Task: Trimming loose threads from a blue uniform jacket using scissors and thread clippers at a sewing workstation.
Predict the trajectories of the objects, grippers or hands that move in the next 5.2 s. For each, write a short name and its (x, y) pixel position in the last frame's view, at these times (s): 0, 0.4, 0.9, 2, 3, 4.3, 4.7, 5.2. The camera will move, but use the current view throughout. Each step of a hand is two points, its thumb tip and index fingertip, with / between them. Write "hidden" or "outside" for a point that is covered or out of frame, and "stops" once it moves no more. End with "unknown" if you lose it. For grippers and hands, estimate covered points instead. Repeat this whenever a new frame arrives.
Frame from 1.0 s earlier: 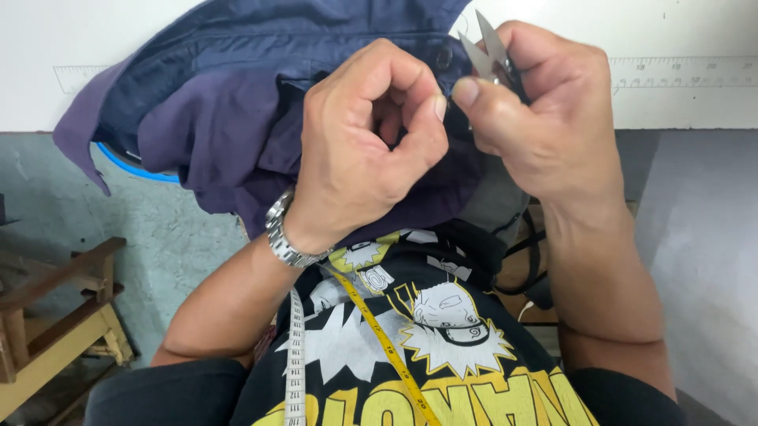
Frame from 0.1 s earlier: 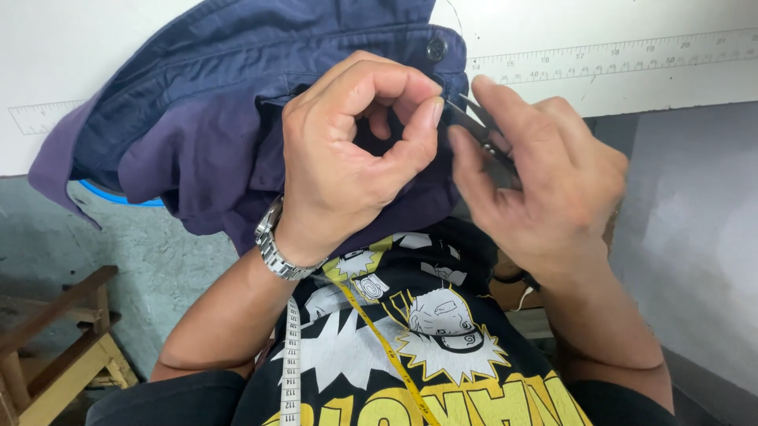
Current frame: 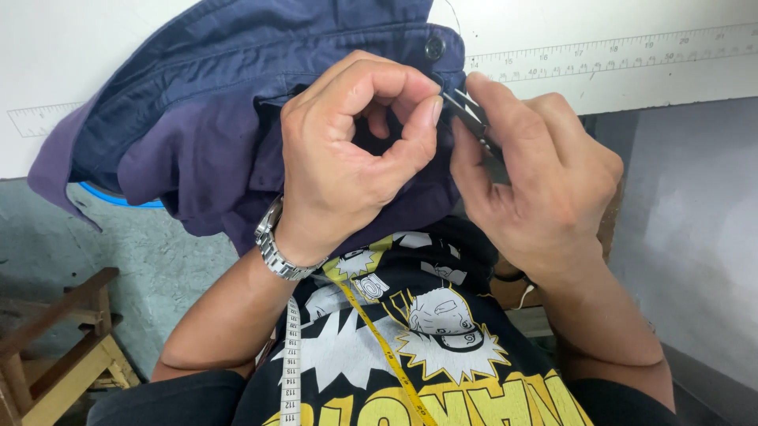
black metal thread clippers: (477, 125) (471, 122) (470, 118) (481, 129) (451, 115) (451, 113) (448, 125) (451, 145)
right hand: (463, 110)/(479, 85) (459, 104)/(477, 77) (464, 107)/(479, 81) (475, 139)/(454, 136) (462, 123)/(454, 160) (466, 120)/(450, 171) (462, 123)/(443, 169) (464, 127)/(439, 173)

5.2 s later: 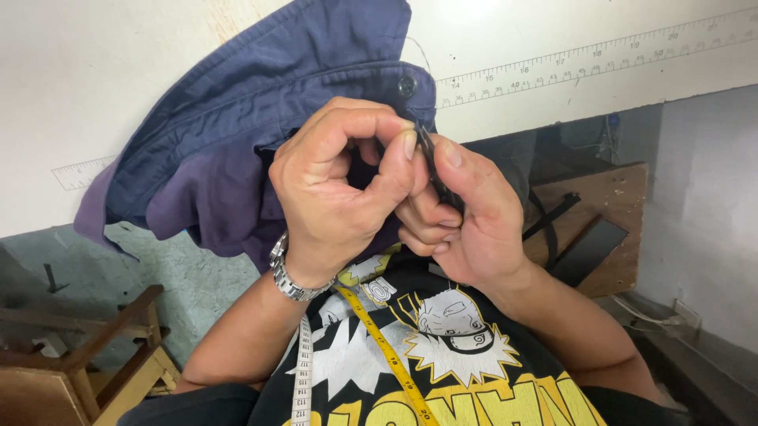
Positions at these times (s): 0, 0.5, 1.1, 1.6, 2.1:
black metal thread clippers: (435, 168) (470, 116) (473, 93) (459, 87) (469, 86)
left hand: (407, 131)/(399, 140) (392, 143)/(384, 152) (391, 143)/(381, 155) (385, 129)/(374, 149) (375, 122)/(382, 116)
right hand: (443, 151)/(427, 194) (420, 131)/(430, 133) (437, 111)/(443, 114) (422, 104)/(434, 108) (422, 92)/(439, 101)

